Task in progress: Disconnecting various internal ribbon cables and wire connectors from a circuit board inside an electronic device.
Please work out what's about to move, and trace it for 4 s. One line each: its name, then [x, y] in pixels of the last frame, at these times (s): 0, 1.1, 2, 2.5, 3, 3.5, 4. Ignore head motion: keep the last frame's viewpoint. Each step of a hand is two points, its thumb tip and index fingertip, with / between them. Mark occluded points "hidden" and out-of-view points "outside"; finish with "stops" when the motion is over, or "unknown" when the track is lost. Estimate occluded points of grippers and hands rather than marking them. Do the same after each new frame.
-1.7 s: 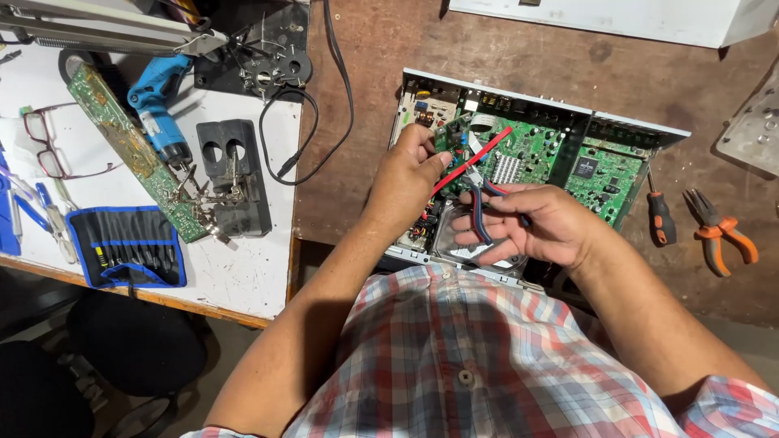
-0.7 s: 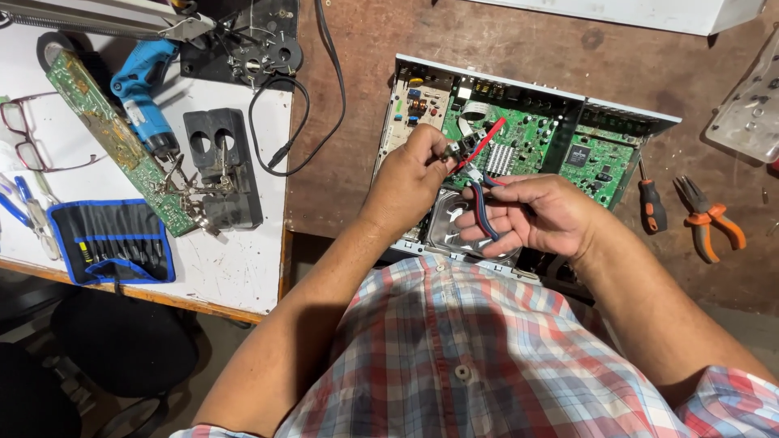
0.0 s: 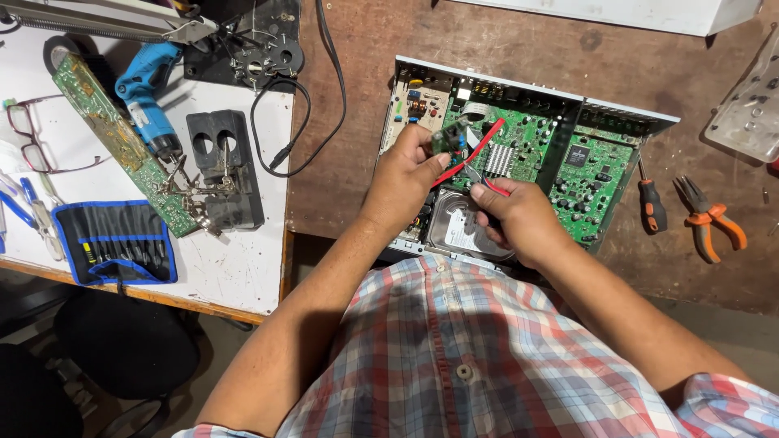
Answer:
small green circuit board: [450, 140] [418, 160] [426, 179] [434, 195] [433, 199] [419, 217] [380, 247]
blue and red wire cutters: [484, 189] [485, 154] [477, 192] [488, 212] [486, 214] [475, 211] [414, 247]
left hand: [443, 154]/[437, 149] [411, 164]/[398, 167] [412, 186]/[411, 191] [404, 206]/[418, 181] [407, 225]/[420, 185] [385, 246]/[395, 211] [316, 262]/[344, 258]
right hand: [474, 189]/[474, 205] [488, 169]/[480, 164] [451, 204]/[455, 197] [471, 206]/[465, 196] [473, 206]/[467, 198] [454, 227]/[457, 217] [399, 272]/[402, 265]

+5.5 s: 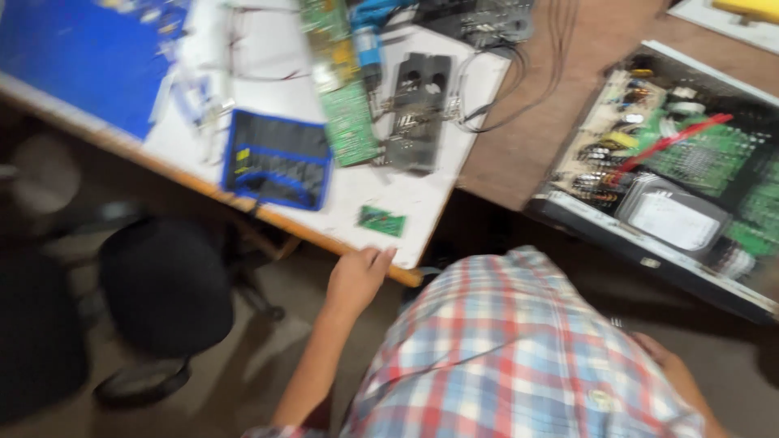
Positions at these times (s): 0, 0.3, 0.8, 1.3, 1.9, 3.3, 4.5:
blue and red wire cutters: hidden [656, 325] outside outside outside outside outside
short white ribbon cable: [677, 114] [677, 114] [677, 114] [691, 104] hidden [618, 77] [493, 123]
left hand: [391, 252]/[373, 274] [422, 287]/[402, 304] [655, 177]/[629, 192] [696, 126]/[687, 135] [687, 116]/[651, 116] [625, 82]/[610, 85] [554, 161]/[541, 148]
right hand: [627, 363]/[623, 337] [661, 327]/[640, 321] outside outside [778, 249]/outside outside outside

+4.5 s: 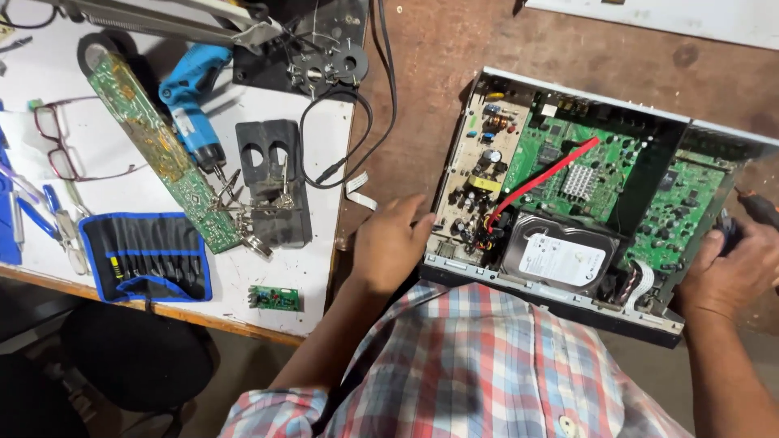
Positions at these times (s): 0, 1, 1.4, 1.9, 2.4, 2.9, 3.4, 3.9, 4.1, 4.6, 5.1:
red SATA cable: [539, 178] [539, 178] [539, 178] [539, 178] [539, 178] [539, 178] [539, 178] [532, 184] [531, 180] [572, 154] [554, 175]
left hand: [432, 216]/[423, 195] [438, 208]/[441, 193] [468, 163]/[447, 149] [451, 185]/[446, 153] [480, 249]/[463, 173] [473, 240]/[457, 174] [466, 236]/[460, 177] [489, 225]/[481, 232] [490, 224]/[484, 220] [572, 189]/[578, 154] [540, 212]/[544, 184]

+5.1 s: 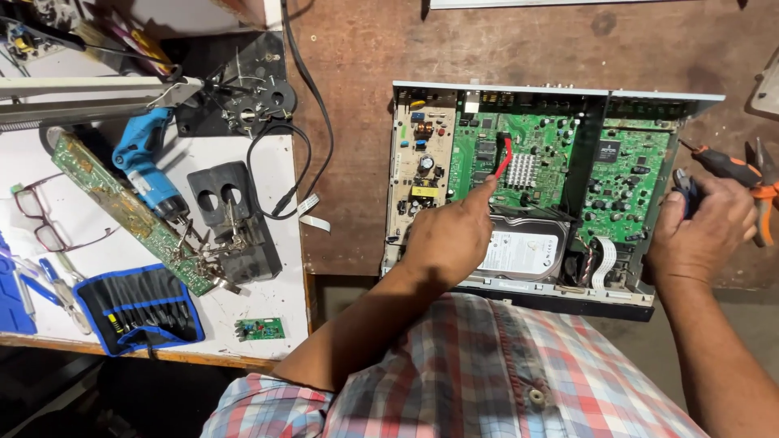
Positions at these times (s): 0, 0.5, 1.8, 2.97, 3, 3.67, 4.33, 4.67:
red SATA cable: [500, 168] [501, 169] [498, 141] [461, 114] [442, 109] [378, 254] [419, 168] [393, 171]
left hand: [485, 210]/[488, 180] [483, 217]/[485, 183] [490, 157]/[480, 158] [494, 109]/[486, 99] [482, 103]/[474, 95] [325, 210]/[330, 201] [417, 248]/[430, 235] [419, 239]/[433, 236]
right hand: [675, 199]/[701, 181] [675, 200]/[699, 184] [670, 201]/[688, 183] [666, 203]/[685, 185] [665, 203]/[685, 186] [678, 197]/[693, 178] [686, 190]/[702, 183] [685, 192]/[702, 178]

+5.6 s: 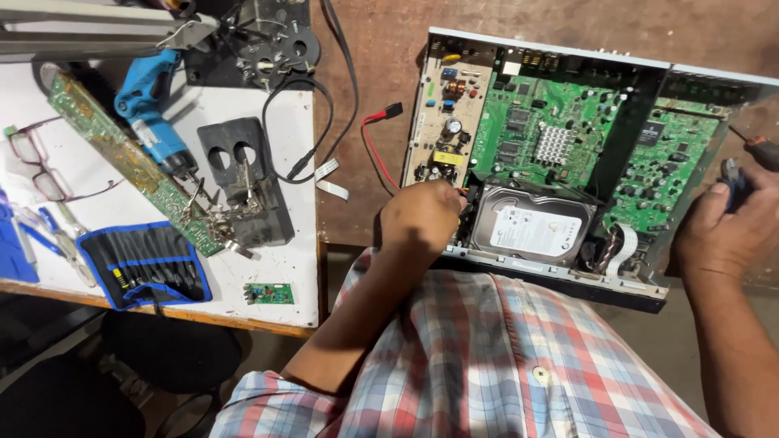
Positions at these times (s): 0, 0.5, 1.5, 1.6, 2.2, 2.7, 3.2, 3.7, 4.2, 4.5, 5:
blue and red wire cutters: [735, 183] [734, 181] [738, 186] [738, 183] [729, 180] [730, 183] [728, 184] [723, 185] stops
red SATA cable: [377, 161] [369, 169] [377, 168] [378, 165] [388, 179] [393, 179] stops
left hand: [453, 197]/[461, 212] [450, 200]/[445, 202] [438, 224]/[440, 208] [438, 221]/[443, 206] [458, 222]/[462, 203] [460, 217]/[460, 195] stops
right hand: [719, 191]/[742, 170] [719, 188]/[744, 170] [735, 188]/[757, 170] [735, 187]/[756, 171] [730, 188]/[752, 165] [727, 203]/[758, 170] [729, 204]/[761, 171] [722, 203]/[760, 171] [718, 203]/[756, 172] stops

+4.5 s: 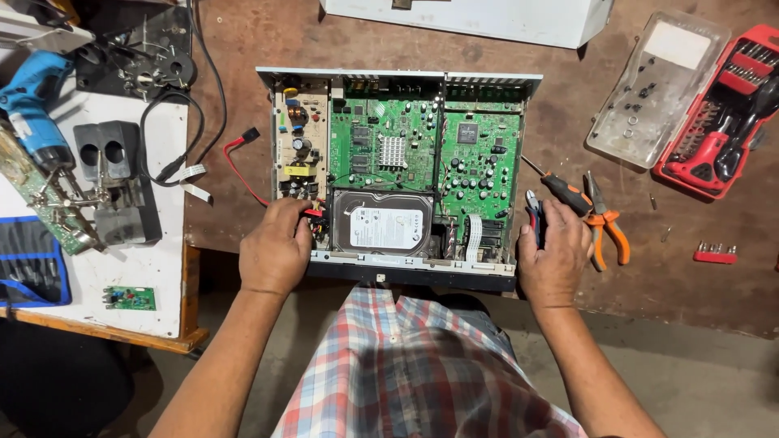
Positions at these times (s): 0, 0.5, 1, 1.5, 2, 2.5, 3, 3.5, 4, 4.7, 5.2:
left hand: [305, 222]/[308, 205] [305, 222]/[307, 205] [304, 221]/[305, 203] [300, 222]/[302, 203] [302, 222]/[306, 204] [302, 220]/[308, 203] [303, 222]/[308, 205] [302, 220]/[303, 201] [389, 226]/[404, 208] [382, 214]/[386, 209] [458, 51]/[446, 63]
right hand: [525, 228]/[545, 201] [525, 227]/[544, 200] [524, 226]/[543, 199] [523, 228]/[542, 200] [518, 215]/[531, 191] [428, 184]/[438, 175] [438, 185]/[438, 176] [451, 175]/[446, 175] [426, 159]/[455, 186] [422, 163]/[447, 187] [431, 116]/[468, 144]

